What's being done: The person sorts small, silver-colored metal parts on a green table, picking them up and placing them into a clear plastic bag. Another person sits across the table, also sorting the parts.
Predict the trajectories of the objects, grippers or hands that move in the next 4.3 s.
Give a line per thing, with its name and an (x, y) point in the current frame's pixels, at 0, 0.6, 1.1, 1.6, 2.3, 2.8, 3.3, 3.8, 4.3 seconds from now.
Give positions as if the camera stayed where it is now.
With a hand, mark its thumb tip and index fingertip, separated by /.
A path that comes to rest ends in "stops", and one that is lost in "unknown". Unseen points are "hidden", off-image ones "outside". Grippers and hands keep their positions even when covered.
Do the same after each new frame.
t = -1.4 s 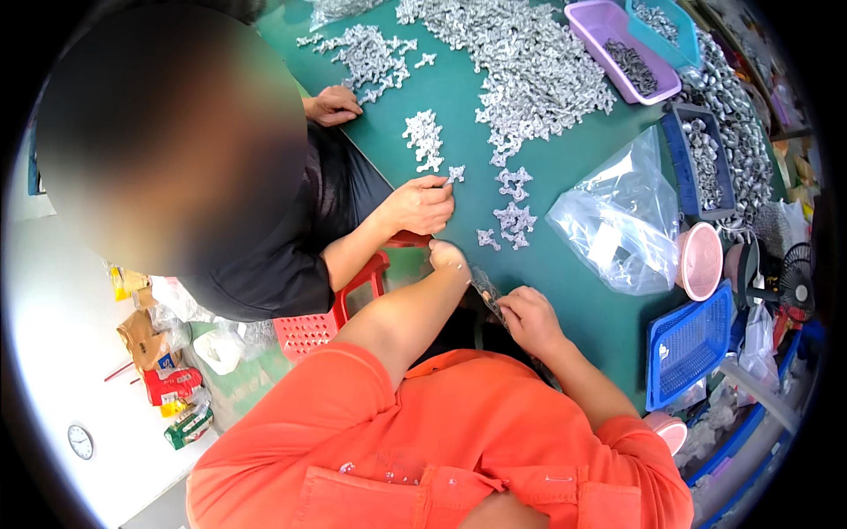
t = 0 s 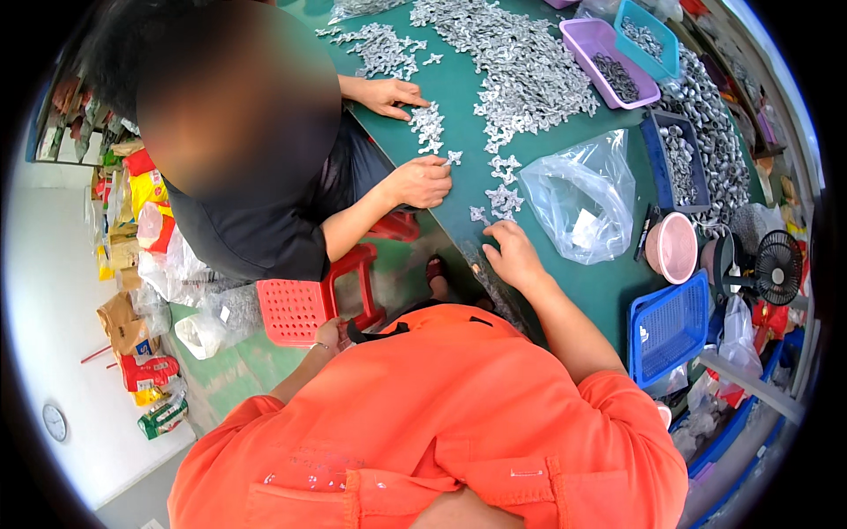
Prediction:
clear plastic bag: (584, 200) (583, 196) (579, 182) stops
left hand: (340, 315)/(344, 319) (379, 280)/(381, 281) (393, 286)/(394, 286) (403, 257)/(403, 249) (434, 167)/(420, 158) (430, 155)/(428, 150) stops
right hand: (487, 248)/(488, 233) (607, 218)/(631, 197) (612, 194)/(636, 176) (524, 271)/(527, 255) (518, 282)/(528, 259) (518, 283)/(528, 259) (518, 282)/(527, 260) (448, 157)/(451, 155) (434, 148)/(434, 150)

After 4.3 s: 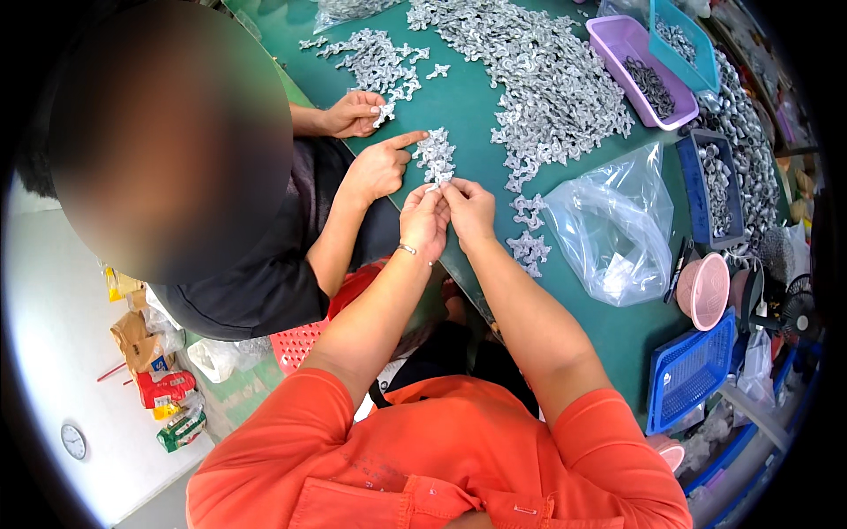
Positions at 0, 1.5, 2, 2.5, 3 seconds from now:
left hand: (437, 188)/(432, 183) (434, 221)/(424, 208) (437, 211)/(428, 184) (437, 217)/(432, 198) (453, 285)/(454, 268)
right hand: (444, 183)/(444, 185) (450, 187)/(449, 180) (454, 196)/(449, 188) (459, 203)/(452, 191) (532, 280)/(530, 271)

